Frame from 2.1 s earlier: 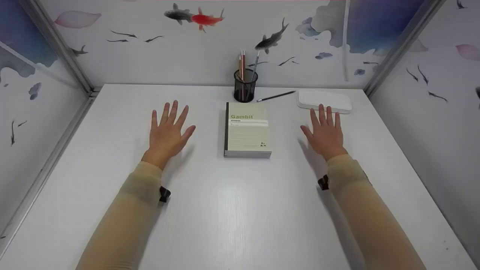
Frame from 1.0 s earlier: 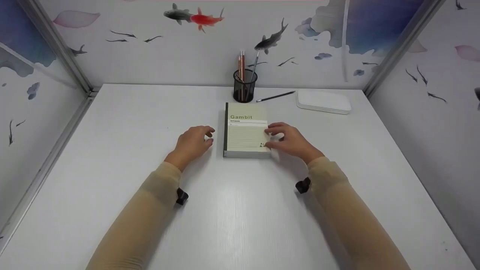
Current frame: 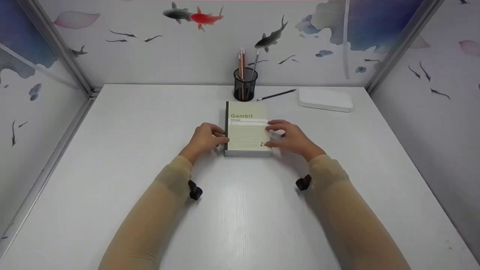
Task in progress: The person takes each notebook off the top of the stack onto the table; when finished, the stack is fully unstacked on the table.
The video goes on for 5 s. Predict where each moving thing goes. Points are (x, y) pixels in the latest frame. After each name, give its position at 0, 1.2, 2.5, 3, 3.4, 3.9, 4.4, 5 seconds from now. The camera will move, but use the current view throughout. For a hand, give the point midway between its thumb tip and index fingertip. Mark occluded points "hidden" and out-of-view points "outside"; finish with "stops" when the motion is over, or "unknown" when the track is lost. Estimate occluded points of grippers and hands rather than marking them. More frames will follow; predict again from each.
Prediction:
beige notebook with black spine: (248, 126) (239, 126) (198, 128) (197, 130) (198, 130) (199, 122) stops
left hand: (230, 137) (220, 135) (180, 140) (182, 145) (182, 146) (199, 137) (230, 134) (231, 139)

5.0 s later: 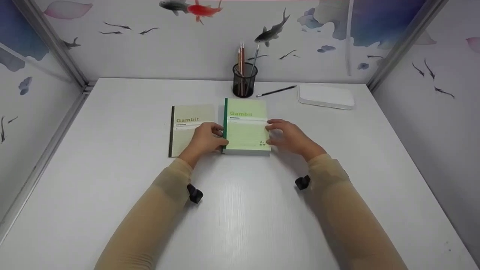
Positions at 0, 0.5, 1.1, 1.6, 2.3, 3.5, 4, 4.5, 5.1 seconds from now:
green notebook with green spine: (247, 124) (246, 125) (242, 125) (238, 123) (211, 117) (146, 125) (144, 131) stops
left hand: (230, 137) (228, 138) (223, 137) (220, 135) (193, 130) (127, 138) (125, 144) (126, 147) (129, 146)

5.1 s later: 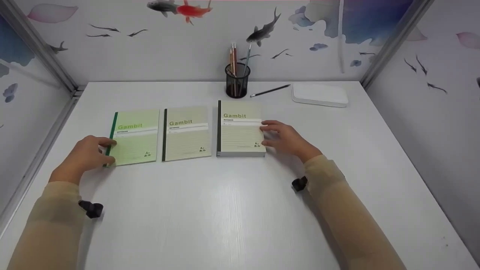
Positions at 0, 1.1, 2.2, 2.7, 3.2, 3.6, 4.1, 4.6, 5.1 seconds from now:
beige notebook with black spine: (241, 127) (241, 127) (241, 127) (242, 126) (243, 127) (247, 130) (259, 130) (286, 130) (294, 133)
left hand: (121, 151) (218, 136) (223, 138) stops
right hand: (265, 136) (264, 136) (263, 125) (264, 126) (267, 127) (271, 128) (284, 129) (310, 131) (317, 132)

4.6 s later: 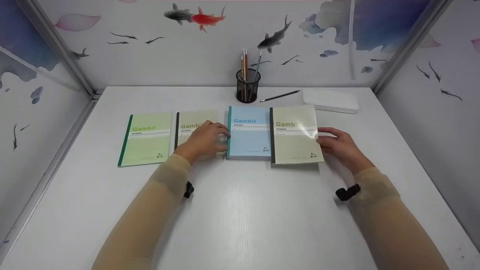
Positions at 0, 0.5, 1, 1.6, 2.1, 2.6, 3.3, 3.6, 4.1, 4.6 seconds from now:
right hand: (319, 136) (326, 138) (324, 142) (323, 145) (312, 139) (289, 138) (273, 132) stops

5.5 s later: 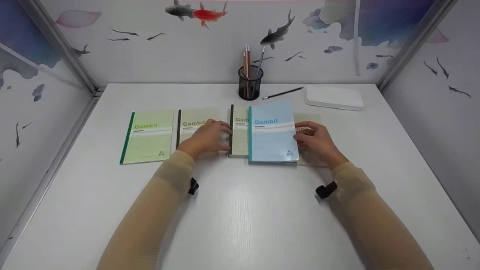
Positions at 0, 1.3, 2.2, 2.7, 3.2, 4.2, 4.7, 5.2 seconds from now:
light blue notebook with teal spine: (272, 133) (344, 134) (359, 143) stops
right hand: (297, 131) (367, 135) (381, 144) (381, 147) (379, 146) (313, 140) (286, 134) (276, 128)

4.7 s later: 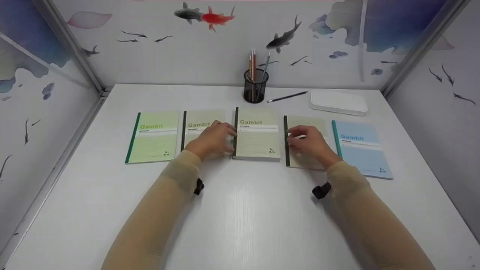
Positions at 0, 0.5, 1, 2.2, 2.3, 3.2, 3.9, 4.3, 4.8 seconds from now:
beige notebook with black spine: (257, 132) (257, 132) (256, 132) (260, 133) (262, 135) (273, 153) (267, 183) (264, 193) (264, 198)
right hand: (290, 137) (280, 131) (279, 130) (285, 127) (287, 128) (298, 148) (292, 174) (290, 185) (290, 187)

